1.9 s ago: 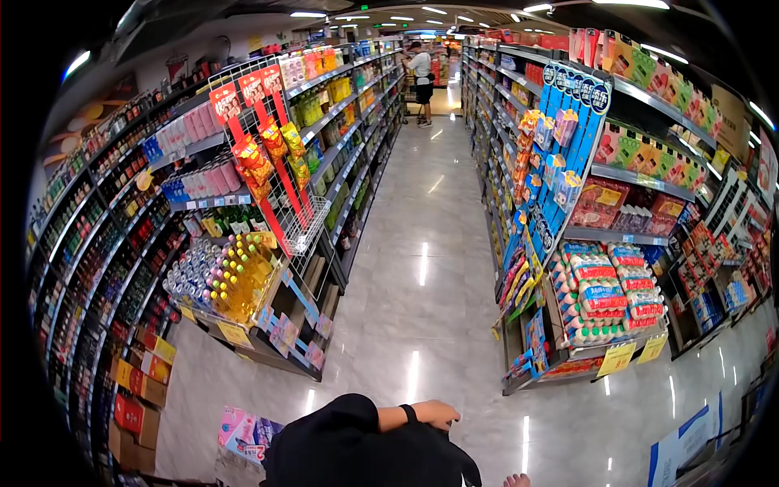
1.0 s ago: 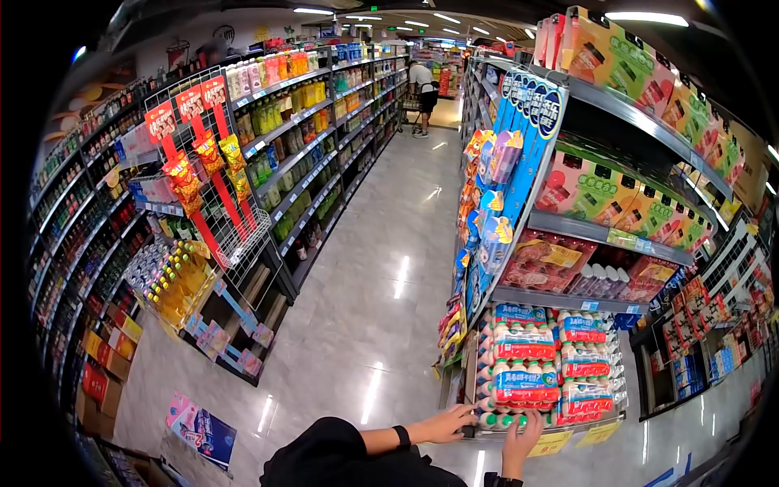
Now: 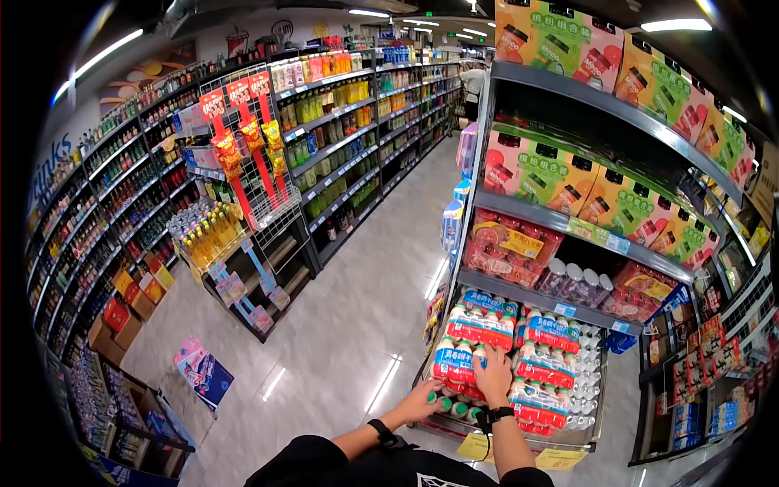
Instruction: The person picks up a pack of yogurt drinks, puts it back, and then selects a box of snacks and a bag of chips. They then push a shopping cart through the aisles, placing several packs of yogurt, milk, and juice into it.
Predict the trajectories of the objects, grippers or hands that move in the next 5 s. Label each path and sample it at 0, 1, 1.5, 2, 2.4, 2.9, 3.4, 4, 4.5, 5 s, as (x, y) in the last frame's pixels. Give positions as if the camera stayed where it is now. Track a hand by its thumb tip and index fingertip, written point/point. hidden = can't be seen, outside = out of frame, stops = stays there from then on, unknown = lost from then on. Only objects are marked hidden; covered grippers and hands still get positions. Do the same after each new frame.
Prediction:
left hand: (444, 402)/(442, 382) (452, 360)/(444, 348) (447, 368)/(438, 349) (443, 366)/(437, 339) (445, 365)/(441, 342) (441, 357)/(438, 353) (441, 357)/(440, 354) (461, 350)/(459, 321) (487, 355)/(487, 332) (488, 354)/(488, 332)
right hand: (476, 357)/(488, 344) (487, 356)/(506, 351) (483, 365)/(502, 358) (478, 371)/(501, 356) (477, 378)/(502, 362) (483, 376)/(496, 365) (509, 374)/(517, 368) (527, 384)/(544, 375) (525, 384)/(542, 374) (534, 375)/(549, 363)

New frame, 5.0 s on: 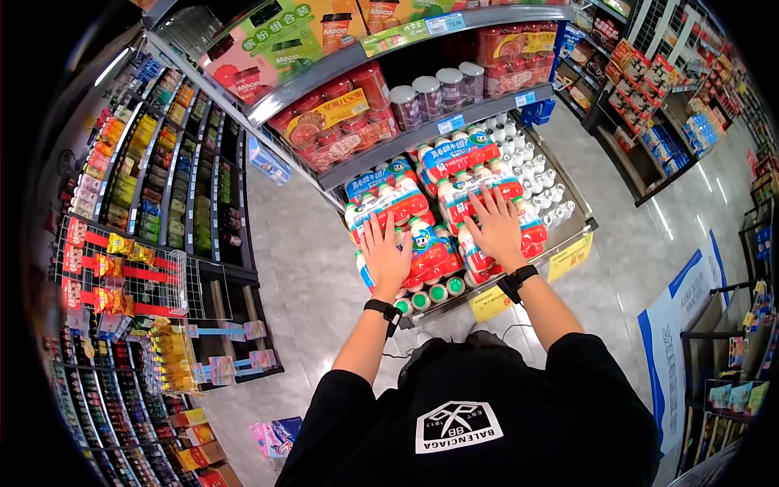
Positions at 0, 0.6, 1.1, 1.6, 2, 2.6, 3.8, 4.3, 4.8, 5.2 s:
left hand: (408, 232)/(390, 212) (406, 233)/(396, 226) (405, 234)/(396, 227) (407, 236)/(398, 229) (497, 303)/(501, 278) (592, 402)/(603, 386) (691, 355)/(695, 347) (698, 338)/(697, 329) (719, 314)/(717, 306) (726, 261)/(723, 254)
right hand: (471, 214)/(476, 190) (487, 212)/(492, 216) (494, 264)/(495, 245) (525, 425)/(530, 423) (533, 438)/(534, 441) (548, 458)/(546, 455) (630, 446)/(628, 446) (659, 413)/(657, 412) (721, 338)/(719, 337) (717, 317)/(714, 318)

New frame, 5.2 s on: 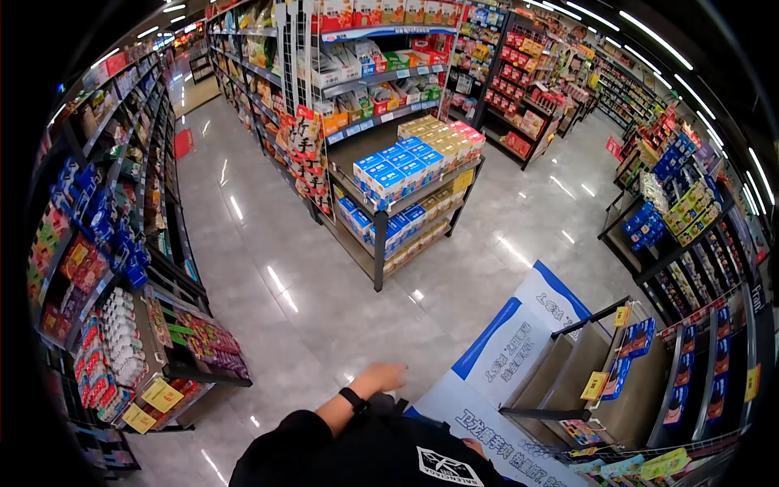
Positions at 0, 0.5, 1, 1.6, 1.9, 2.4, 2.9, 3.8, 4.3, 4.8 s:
blue and white snack box: (388, 186) (388, 186) (388, 186) (388, 186) (391, 189) (395, 151) (414, 122) (409, 113) (429, 131) (430, 139)
left hand: (406, 380)/(404, 366) (422, 310)/(419, 299) (442, 248)/(437, 238) (391, 184)/(382, 169) (391, 184)/(382, 172) (405, 143)/(389, 134) (421, 112)/(402, 112) (405, 111)/(408, 112) (431, 116)/(413, 121) (436, 141)/(420, 126)
right hand: (459, 438)/(459, 437) (495, 359)/(494, 360) (492, 263)/(491, 264) (485, 225)/(482, 228) (462, 148)/(462, 145) (424, 135)/(409, 127) (421, 103)/(411, 108) (451, 104)/(430, 94) (431, 119)/(418, 116) (441, 134)/(429, 121)

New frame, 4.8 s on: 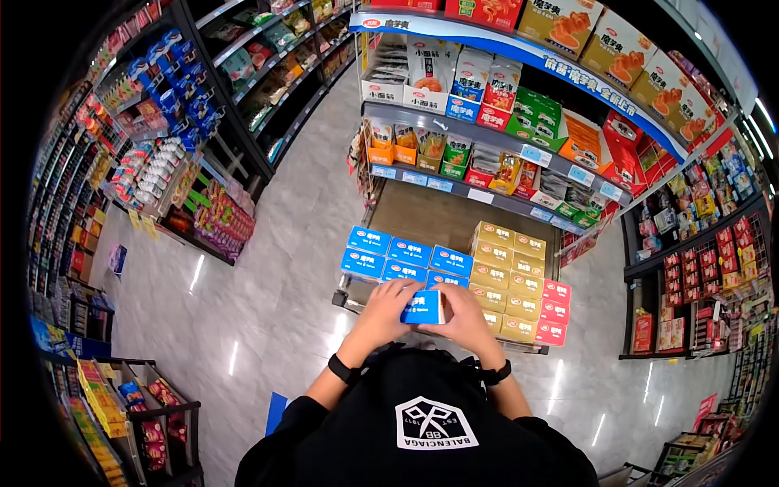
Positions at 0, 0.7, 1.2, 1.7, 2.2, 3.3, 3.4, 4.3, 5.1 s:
blue and white snack box: (420, 307) (354, 281) stops
blue and white snack box: (441, 310) (441, 310) (441, 310) (441, 310) (441, 310) (439, 313) (442, 312) (459, 267) (457, 295)
left hand: (414, 321)/(417, 280) (354, 290)/(354, 262) (351, 300)/(363, 275) (367, 296)/(369, 268) (370, 296)/(379, 268) (395, 315)/(401, 275) (404, 320)/(403, 275) (449, 261)/(442, 245) (457, 274)/(439, 242)
right hand: (424, 323)/(437, 287) (447, 323)/(454, 299) (447, 319)/(452, 299) (447, 322)/(453, 304) (448, 322)/(453, 305) (444, 322)/(449, 302) (449, 324)/(455, 301) (478, 276)/(465, 266) (490, 273)/(479, 267)

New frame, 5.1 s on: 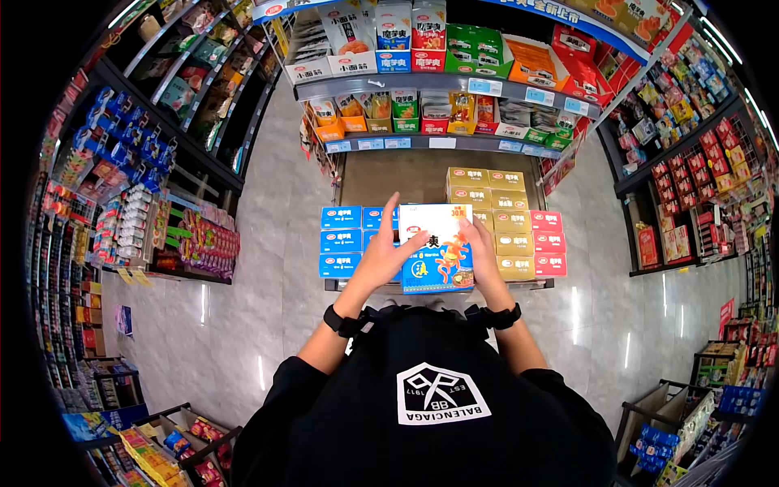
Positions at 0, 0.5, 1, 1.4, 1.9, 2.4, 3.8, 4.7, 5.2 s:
blue and white snack box: (436, 248) (436, 257) (431, 251) (432, 260) (430, 268) (430, 268) hidden hidden hidden
left hand: (426, 228)/(401, 199) (426, 268)/(410, 227) (395, 291)/(390, 261) (402, 296)/(393, 263) (404, 318)/(394, 285) (335, 353)/(321, 336) (252, 461)/(256, 464) outside outside
right hand: (462, 218)/(452, 215) (440, 259)/(445, 229) (434, 265)/(442, 232) (436, 274)/(441, 242) (431, 275)/(435, 255) (362, 286)/(364, 273) (203, 427)/(200, 427) outside outside

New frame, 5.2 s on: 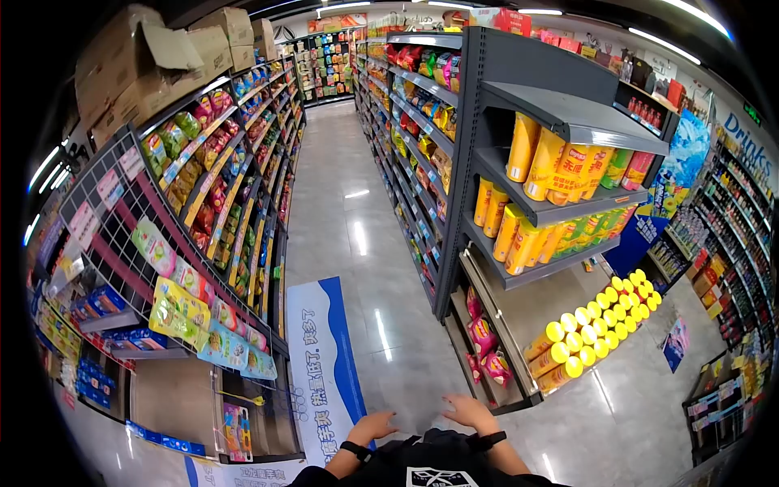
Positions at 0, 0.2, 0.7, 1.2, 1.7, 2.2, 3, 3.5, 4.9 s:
orange-yellow bag of Copico chips: hidden hidden (454, 123) (454, 123) (454, 123) (454, 123) (454, 131) (449, 123) (422, 106)
left hand: (394, 426)/(391, 410) (413, 399)/(407, 383) (400, 344)/(396, 335) (344, 276)/(339, 271) (369, 228)/(366, 223) (432, 131)/(436, 123) (447, 141)/(453, 129) (445, 139)/(448, 128) (429, 120)/(433, 126)
right hand: (443, 410)/(445, 393) (449, 381)/(449, 365) (428, 329)/(427, 317) (385, 231)/(388, 225) (405, 170)/(414, 157) (443, 142)/(462, 135) (448, 140)/(461, 143) (439, 134)/(451, 132) (401, 123)/(411, 117)

